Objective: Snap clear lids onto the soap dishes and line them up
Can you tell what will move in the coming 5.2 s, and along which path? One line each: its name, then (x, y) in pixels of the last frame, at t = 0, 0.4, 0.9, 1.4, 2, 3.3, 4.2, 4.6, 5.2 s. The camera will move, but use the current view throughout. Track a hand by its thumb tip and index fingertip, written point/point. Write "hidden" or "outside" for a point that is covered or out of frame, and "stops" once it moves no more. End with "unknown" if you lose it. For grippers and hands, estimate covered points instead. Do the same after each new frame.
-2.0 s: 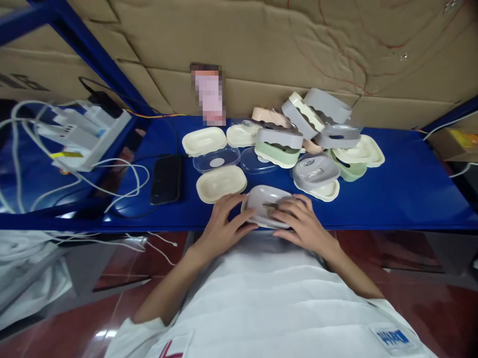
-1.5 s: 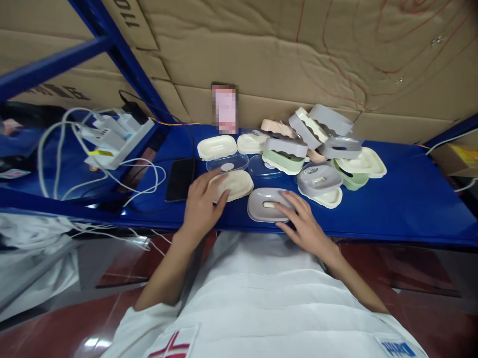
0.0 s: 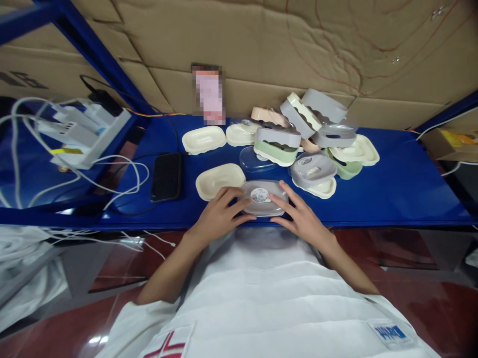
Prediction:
grey soap dish: (263, 200) (266, 202) (265, 202) (267, 202) (268, 204) (266, 203) (396, 182) stops
clear plastic lid: (263, 196) (265, 198) (265, 197) (267, 199) (268, 200) (266, 198) (397, 179) stops
cream soap dish tray: (220, 181) (220, 181) (220, 181) (220, 181) (220, 181) (220, 181) (256, 196) (256, 197) (255, 204)
grey soap dish: (279, 136) (279, 136) (279, 136) (279, 136) (279, 136) (279, 136) (279, 136) (277, 135) (255, 187)
left hand: (253, 217)/(253, 203) (255, 218)/(259, 194) (257, 219)/(261, 189) (256, 219)/(260, 190) (255, 219)/(263, 196) (258, 220)/(262, 192) (253, 214)/(262, 200) (252, 215)/(255, 187) (249, 210)/(250, 197)
right hand: (275, 218)/(269, 195) (277, 220)/(275, 198) (280, 218)/(278, 197) (280, 221)/(282, 203) (282, 220)/(282, 196) (276, 222)/(273, 196) (334, 174)/(333, 154) (283, 145)/(282, 135) (269, 209)/(258, 198)

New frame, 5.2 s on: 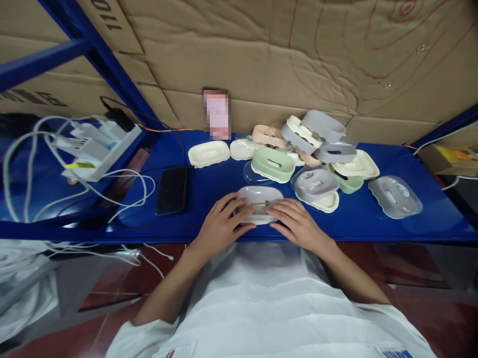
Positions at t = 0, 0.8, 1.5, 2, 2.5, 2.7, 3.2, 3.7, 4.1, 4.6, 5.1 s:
grey soap dish: (260, 202) (269, 214) (266, 215) (268, 217) (408, 184) (451, 197) (439, 203) stops
clear plastic lid: (314, 181) (316, 186) (266, 206) (267, 210) (405, 178) (451, 193) (435, 198) stops
grey soap dish: (314, 187) (314, 187) (314, 187) (314, 187) (314, 187) (314, 187) (314, 187) (321, 203) (294, 207) (271, 217) (285, 202)
cream soap dish tray: (326, 202) (326, 202) (326, 202) (326, 202) (326, 202) (326, 202) (326, 202) (308, 213) (284, 219) (270, 216) (284, 203)
clear plastic lid: (259, 172) (259, 172) (259, 172) (259, 172) (259, 172) (259, 172) (259, 172) (259, 172) (259, 172) (259, 172) (246, 185)
left hand: (253, 225)/(254, 212) (258, 231)/(262, 214) (257, 230)/(257, 200) (257, 230)/(258, 203) (244, 211)/(244, 184) (235, 196)/(236, 173) (272, 222)/(283, 201) (275, 228)/(285, 210) (273, 229)/(284, 209) (255, 205)/(263, 188) (246, 202)/(244, 189)
right hand: (273, 224)/(263, 212) (304, 200)/(314, 182) (278, 223)/(272, 202) (276, 232)/(269, 212) (383, 201)/(427, 184) (434, 203)/(474, 194) (364, 201)/(360, 185) (311, 213)/(313, 200) (285, 228)/(280, 212) (280, 237)/(275, 214) (295, 217)/(293, 204)

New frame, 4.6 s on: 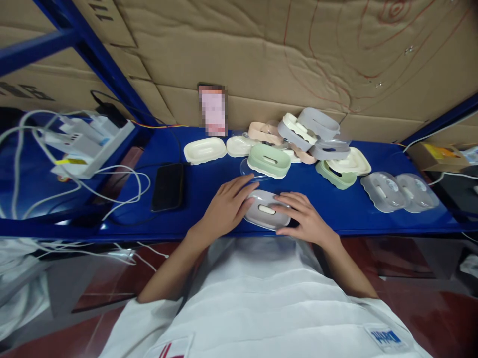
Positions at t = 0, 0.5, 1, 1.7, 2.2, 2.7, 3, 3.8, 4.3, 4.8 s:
grey soap dish: (267, 210) (280, 196) (271, 204) (273, 206) (401, 148) (374, 152) stops
cream soap dish tray: (267, 210) (279, 197) (268, 204) hidden hidden hidden hidden hidden hidden hidden
clear plastic lid: (254, 170) (243, 182) (269, 196) (272, 202) (402, 143) (375, 148) stops
cream soap dish tray: (205, 150) (205, 150) (205, 150) (205, 150) (206, 149) (219, 171) (232, 194) (254, 213) (256, 208) (259, 203)
green soap dish: (270, 159) (270, 159) (270, 159) (270, 159) (270, 159) (270, 159) (270, 159) (260, 197) stops
left hand: (252, 201)/(259, 184) (242, 198)/(241, 186) (254, 209)/(257, 200) (260, 221)/(264, 211) (220, 179)/(217, 157) (218, 184)/(222, 179) (228, 210)/(234, 206) (250, 218)/(252, 199) (251, 217)/(249, 204) (250, 216)/(248, 205)
right hand: (276, 231)/(271, 209) (291, 211)/(288, 199) (282, 222)/(282, 192) (279, 227)/(277, 197) (391, 154)/(418, 141) (373, 155)/(389, 148) (302, 184)/(297, 167) (258, 217)/(256, 204) (267, 223)/(258, 209) (267, 222)/(256, 210)

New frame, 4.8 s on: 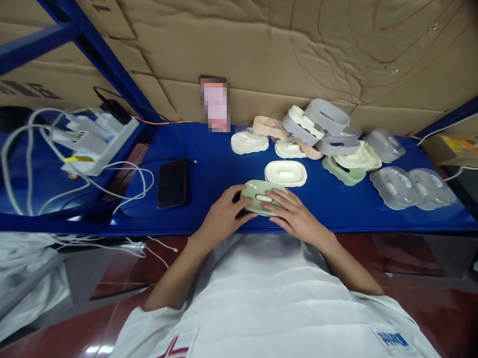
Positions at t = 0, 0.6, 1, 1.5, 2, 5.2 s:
cream soap dish tray: (264, 199) (252, 188) (252, 188) (251, 187) (251, 187) hidden
green soap dish: (264, 197) (252, 187) (252, 187) (252, 186) (252, 187) (410, 149)
clear plastic lid: hidden hidden hidden hidden (286, 146) (412, 146)
grey soap dish: (328, 115) (328, 115) (329, 111) (335, 115) (344, 126) (344, 126)
left hand: (254, 212)/(253, 201) (249, 204)/(245, 200) (248, 203)/(243, 198) (247, 203)/(244, 199) (248, 203)/(244, 197) (250, 209)/(253, 197)
right hand: (272, 218)/(260, 206) (311, 189)/(303, 172) (304, 141)/(300, 129) (285, 135)/(283, 128) (278, 159)/(273, 137) (380, 149)/(379, 150)

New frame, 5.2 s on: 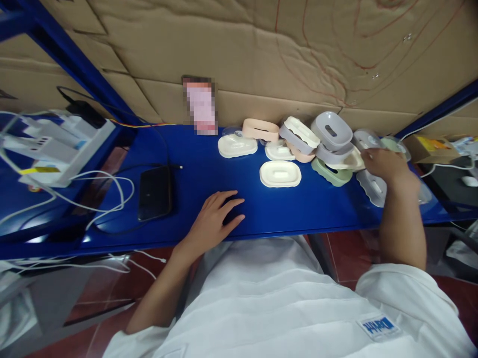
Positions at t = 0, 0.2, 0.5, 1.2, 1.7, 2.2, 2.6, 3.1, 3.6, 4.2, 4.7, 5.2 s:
cream soap dish tray: (280, 174) (280, 174) (280, 174) (247, 199) (242, 209) (245, 209) (245, 197) (239, 192) hidden hidden hidden hidden
pink soap dish: (261, 129) (261, 129) (261, 129) (256, 131) (245, 189) (247, 194) (247, 196) (241, 192) (237, 191) (238, 192) (235, 190) (204, 184)
clear plastic lid: hidden hidden hidden hidden (261, 155) (261, 155) (264, 153) (243, 181) (236, 186) (235, 189) (232, 187) (202, 180)
cream soap dish tray: (238, 146) (238, 146) (238, 146) (238, 146) (238, 146) (238, 146) (238, 146) (238, 146) (238, 146) (238, 146) (238, 146) (225, 147)
left hand: (242, 216)/(244, 203) (242, 216)/(244, 203) (242, 216)/(245, 201) (242, 217)/(247, 207) (242, 215)/(237, 187) (242, 215)/(246, 200) (241, 214)/(243, 204) (239, 209)/(233, 185) (237, 208)/(231, 186) (235, 208)/(231, 187) (235, 206)/(229, 186) (208, 198)/(196, 179)

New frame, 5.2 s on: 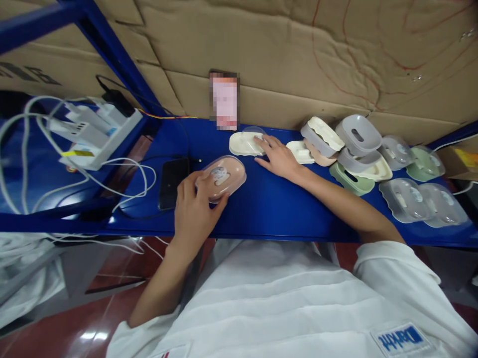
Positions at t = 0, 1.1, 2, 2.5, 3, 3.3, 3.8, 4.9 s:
pink soap dish: (223, 179) (215, 160) stops
clear plastic lid: (222, 175) (215, 155) stops
cream soap dish tray: (247, 144) (276, 185) (263, 161) stops
clear plastic lid: (253, 137) (285, 144) (285, 144) (285, 144) (285, 144) (285, 144) (290, 148) (271, 174)
cream soap dish tray: (326, 132) (322, 133) (282, 188) (282, 189) (276, 201) (277, 205) (273, 189) hidden
grey soap dish: (317, 142) (313, 144) (313, 147) (310, 147) (281, 183) (277, 189) (274, 186) (270, 180)
left hand: (225, 193)/(216, 174) (270, 197)/(267, 194) (254, 172)/(257, 170) (273, 205)/(273, 198) (268, 201)/(273, 191) (268, 208)/(272, 201) (265, 202)/(262, 195) (263, 194)/(264, 171)
right hand: (257, 160)/(255, 139) (324, 147)/(325, 144) (290, 204)/(289, 201) (310, 164)/(308, 153) (288, 203)/(282, 197) (287, 207)/(278, 203) (291, 168)/(294, 155) (281, 193)/(269, 179)

